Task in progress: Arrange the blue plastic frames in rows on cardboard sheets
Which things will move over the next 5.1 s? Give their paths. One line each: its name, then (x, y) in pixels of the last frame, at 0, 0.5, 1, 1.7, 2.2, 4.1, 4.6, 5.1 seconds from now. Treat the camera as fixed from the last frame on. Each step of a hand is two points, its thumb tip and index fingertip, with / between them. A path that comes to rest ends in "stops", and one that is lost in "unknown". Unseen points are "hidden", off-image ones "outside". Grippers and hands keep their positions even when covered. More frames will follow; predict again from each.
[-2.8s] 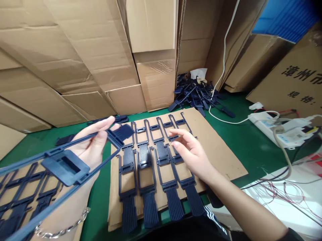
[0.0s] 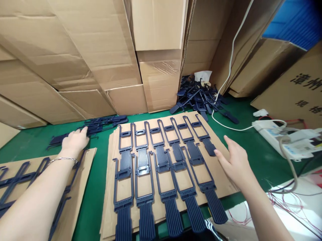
blue plastic frame: (65, 139) (66, 115) (140, 127) (174, 168) (237, 172) (217, 190) stops
left hand: (95, 133)/(91, 129) (74, 116)/(66, 113) (134, 116)/(140, 115) (175, 150)/(179, 143) (162, 169)/(169, 160) (109, 199)/(108, 206) (109, 201)/(108, 207) (108, 206)/(104, 216)
right hand: (217, 150)/(223, 135) (219, 155)/(220, 142) (176, 166)/(179, 140) (182, 170)/(189, 146) (224, 168)/(236, 157) (232, 154)/(229, 151) (229, 157)/(227, 152) (233, 160)/(231, 160)

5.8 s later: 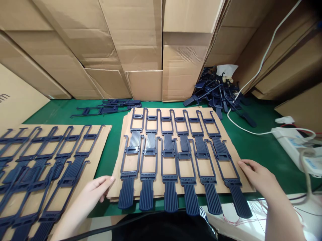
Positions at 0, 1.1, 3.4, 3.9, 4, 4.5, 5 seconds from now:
cardboard sheet with rows of blue frames: (177, 150) (169, 158) (181, 155) (174, 155) (171, 157) (152, 161) (122, 167)
left hand: (116, 177)/(112, 188) (106, 188)/(107, 186) (123, 176)/(121, 166) (115, 178)/(111, 167) (112, 180)/(109, 168) (92, 189)/(90, 176) (53, 199)/(59, 181)
right hand: (240, 161)/(239, 164) (233, 154)/(230, 152) unknown

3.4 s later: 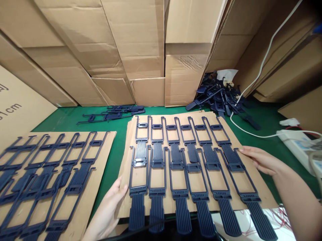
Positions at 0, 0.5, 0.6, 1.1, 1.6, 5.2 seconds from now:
cardboard sheet with rows of blue frames: (187, 161) (180, 160) (179, 160) (163, 163) (137, 168) (40, 177)
left hand: (130, 182)/(127, 172) (122, 184)/(117, 173) (120, 186)/(115, 174) (100, 196)/(97, 182) (63, 207)/(67, 189) (1, 199)/outside

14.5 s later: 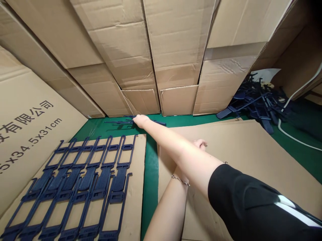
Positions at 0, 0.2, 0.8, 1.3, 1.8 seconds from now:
bunch of blue plastic frames: (136, 122) (130, 113) (206, 87) (227, 113) (214, 114)
right hand: (135, 126)/(135, 122) (137, 120)/(135, 117) (200, 108)/(197, 101) (221, 128)/(223, 118) (214, 130)/(213, 121)

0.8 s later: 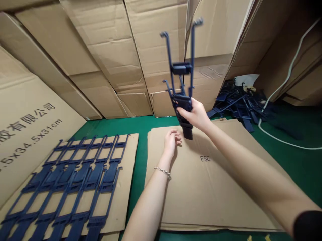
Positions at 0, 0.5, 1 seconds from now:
bunch of blue plastic frames: (182, 90) (204, 112) (189, 112)
left hand: (176, 133)/(178, 130) (196, 140)/(192, 127) (181, 132)/(175, 123)
right hand: (178, 108)/(177, 102) (198, 125)/(199, 116) (190, 126)/(188, 118)

